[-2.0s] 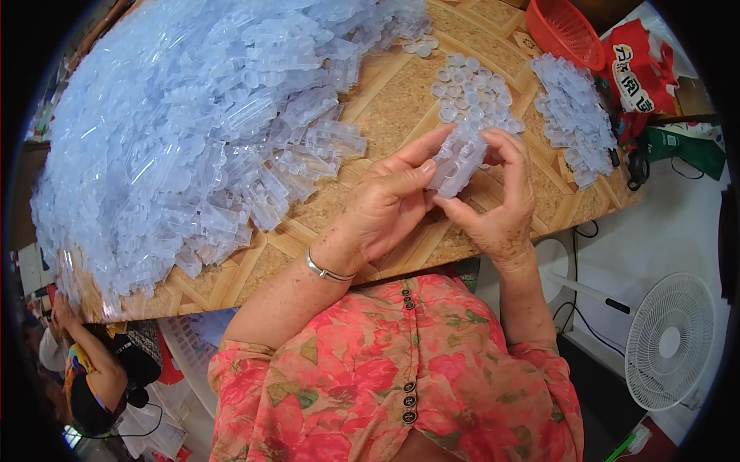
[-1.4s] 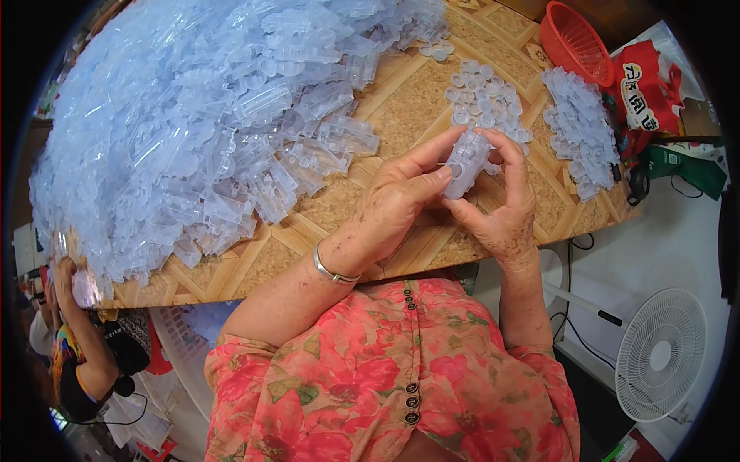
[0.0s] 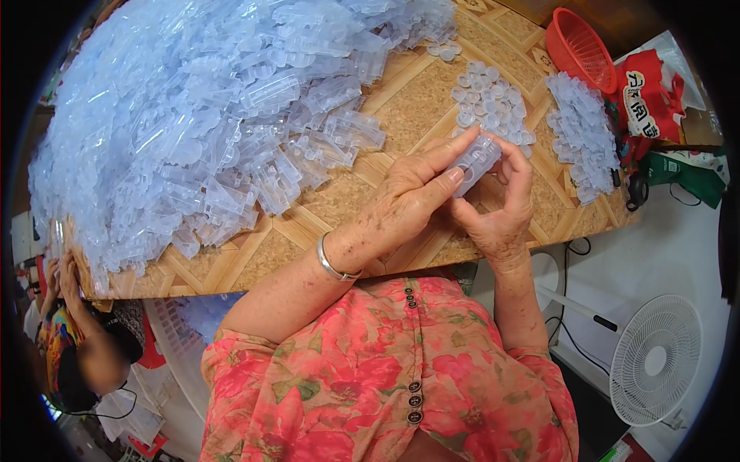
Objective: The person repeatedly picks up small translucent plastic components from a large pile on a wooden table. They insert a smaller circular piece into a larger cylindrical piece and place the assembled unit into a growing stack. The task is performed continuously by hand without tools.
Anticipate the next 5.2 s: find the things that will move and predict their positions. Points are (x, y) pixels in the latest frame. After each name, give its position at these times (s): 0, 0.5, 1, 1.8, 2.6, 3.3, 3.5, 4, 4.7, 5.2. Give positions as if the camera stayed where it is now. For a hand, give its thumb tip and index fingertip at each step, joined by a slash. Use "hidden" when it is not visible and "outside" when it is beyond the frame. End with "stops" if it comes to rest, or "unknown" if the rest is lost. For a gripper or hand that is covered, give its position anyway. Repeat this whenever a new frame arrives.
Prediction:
translucent cylindrical plastic housing: (474, 165) (465, 158) (469, 162) (471, 186) (463, 193) (460, 191) (459, 192) (460, 189) (449, 195) (426, 213)
left hand: (461, 172)/(473, 129) (450, 163)/(461, 124) (455, 168)/(468, 129) (462, 200)/(470, 171) (453, 204)/(471, 179) (452, 203)/(459, 175) (453, 204)/(459, 179) (452, 202)/(457, 173) (451, 204)/(453, 182) (424, 205)/(429, 192)
right hand: (450, 189)/(495, 135) (435, 186)/(484, 132) (435, 188)/(488, 137) (468, 205)/(485, 169) (522, 165)/(531, 150) (468, 204)/(476, 184) (463, 201)/(470, 182) (462, 199)/(468, 175) (466, 190)/(459, 192) (424, 199)/(429, 199)

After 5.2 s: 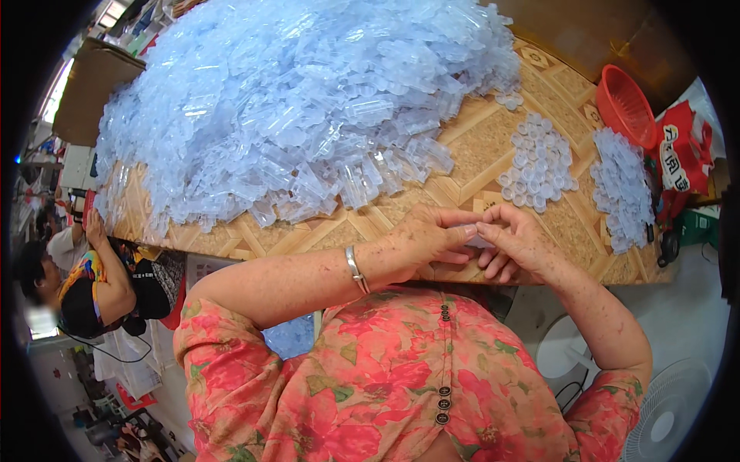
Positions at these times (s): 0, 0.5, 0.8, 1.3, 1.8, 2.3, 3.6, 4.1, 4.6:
left hand: (476, 227)/(482, 220) (479, 235)/(486, 225) (466, 234)/(477, 222) (262, 299)/(261, 273) (479, 215)/(496, 189) (478, 199)/(482, 173) (480, 236)/(490, 224) (488, 229)/(500, 215) (477, 202)/(491, 197)
right hand: (477, 224)/(481, 228) (478, 229)/(486, 232) (487, 232)/(488, 224) (481, 240)/(478, 235) (521, 129)/(519, 124) (511, 75)/(519, 72) (502, 210)/(500, 185) (507, 208)/(499, 200) (519, 197)/(508, 185)

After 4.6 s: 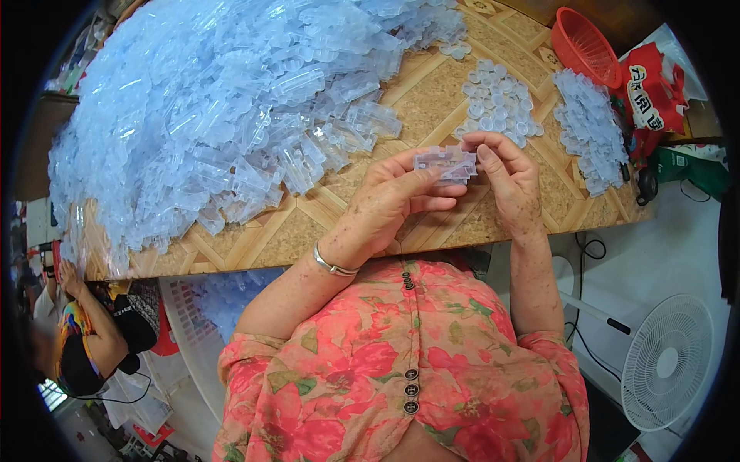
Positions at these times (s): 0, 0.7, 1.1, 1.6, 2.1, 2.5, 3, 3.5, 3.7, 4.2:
notched translucent plastic piece: (445, 166) (457, 168) (593, 154) hidden hidden hidden hidden hidden hidden hidden
translucent cylindrical plastic housing: hidden hidden hidden hidden hidden (473, 62) (457, 158) (460, 155) (460, 161) (444, 158)
left hand: (433, 161)/(449, 153) (438, 162)/(453, 158) (456, 181)/(465, 174) (453, 185)/(461, 179) (420, 183)/(432, 174) (418, 155)/(421, 130) (438, 154)/(453, 146) (429, 144)/(451, 142) (434, 148)/(452, 144) (424, 147)/(442, 144)
right hand: (480, 149)/(466, 138) (468, 183)/(481, 153) (583, 137)/(599, 133) (508, 99)/(514, 80) (448, 27)/(453, 12) (501, 60)/(469, 58) (489, 150)/(467, 146) (485, 157)/(475, 140) (482, 163)/(473, 145) (591, 131)/(605, 127)

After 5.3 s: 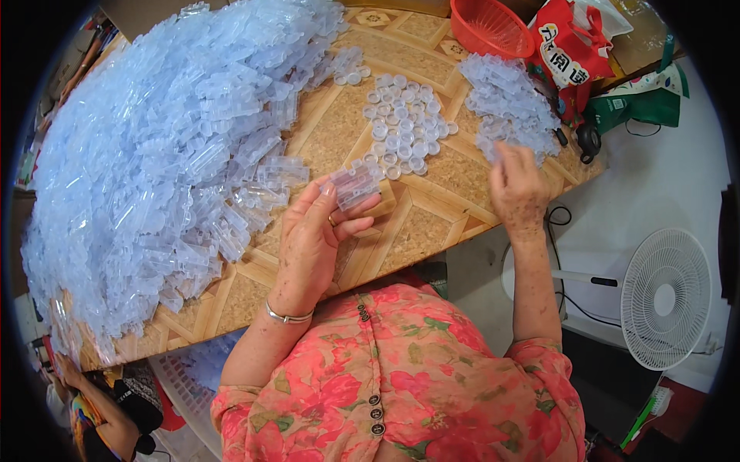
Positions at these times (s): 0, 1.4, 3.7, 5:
translucent cylindrical plastic housing: (350, 187) (371, 195) (372, 212) (365, 215)
notched translucent plastic piece: (490, 149) (378, 191) hidden hidden
small round clear plastic cap: (452, 127) (452, 127) (452, 127) (448, 170)
left hand: (328, 186)/(347, 173) (357, 203)/(365, 169) (366, 225)/(364, 196) (360, 231)/(355, 198)
right hand: (499, 162)/(497, 142) (365, 235)/(375, 157) (386, 224)/(381, 191) (453, 165)/(455, 167)

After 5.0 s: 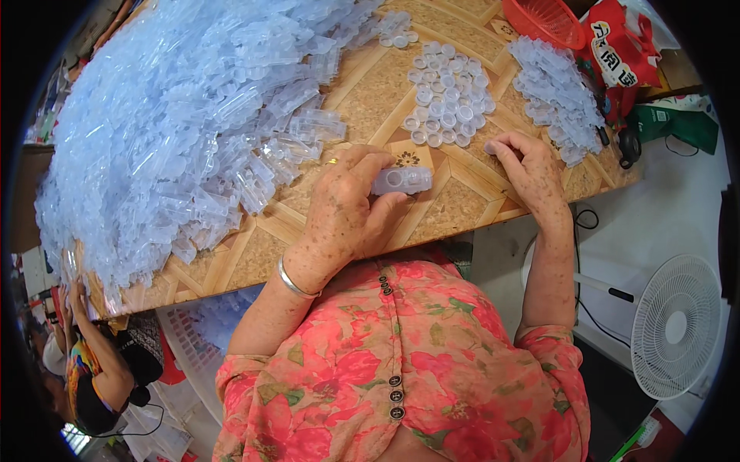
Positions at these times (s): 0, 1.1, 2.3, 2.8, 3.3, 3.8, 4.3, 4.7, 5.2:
translucent cylindrical plastic housing: (400, 180) (407, 179) (412, 190) (415, 192) (273, 295) hidden hidden hidden hidden
notched translucent plastic piece: (394, 24) (394, 24) (394, 24) (394, 24) (394, 24) (394, 24) (395, 27) (399, 55) (412, 154)
left hand: (393, 196)/(392, 161) (396, 194)/(393, 171) (407, 182)/(419, 168) (406, 185)/(420, 173) (260, 301)/(273, 283) (309, 243)/(314, 200) (375, 199)/(382, 165) (363, 148)/(384, 127) (396, 164)/(416, 138)
right hand: (496, 143)/(497, 146) (408, 187)/(407, 167) (410, 175)/(419, 179) (410, 177)/(418, 177) (421, 182)/(416, 177) (399, 90)/(400, 71) (391, 38)/(391, 10) (397, 82)/(398, 22) (414, 184)/(425, 135)

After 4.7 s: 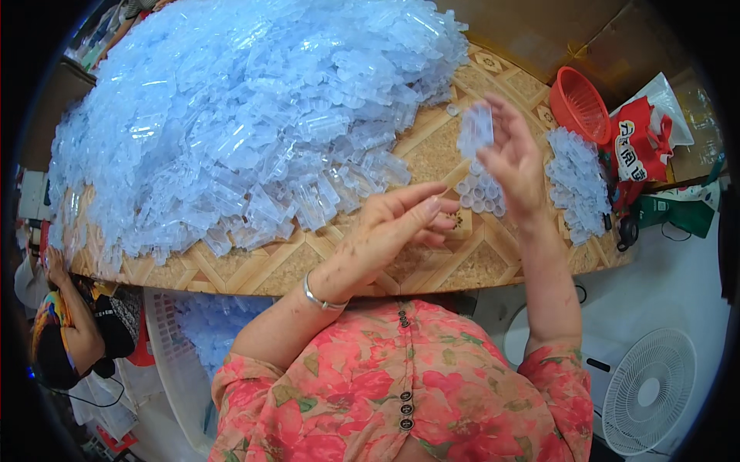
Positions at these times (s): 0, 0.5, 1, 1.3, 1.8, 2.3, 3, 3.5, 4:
notched translucent plastic piece: (475, 131) (465, 216) (449, 219) (447, 228) (590, 219) hidden hidden hidden hidden
notched translucent plastic piece: hidden hidden hidden hidden hidden hidden (415, 169) (443, 216) (528, 197)
left hand: (435, 203)/(447, 187) (453, 222)/(467, 202) (432, 207)/(449, 198) (433, 215)/(450, 206) (444, 233)/(453, 221) (453, 241)/(462, 229) (403, 229)/(412, 209) (426, 214)/(437, 203) (442, 232)/(449, 219)
right hand: (469, 153)/(479, 100) (456, 241)/(478, 203) (458, 236)/(473, 204) (452, 243)/(462, 206) (582, 208)/(595, 200) (566, 200)/(577, 186) (422, 191)/(419, 166) (467, 217)/(447, 209) (537, 210)/(539, 193)

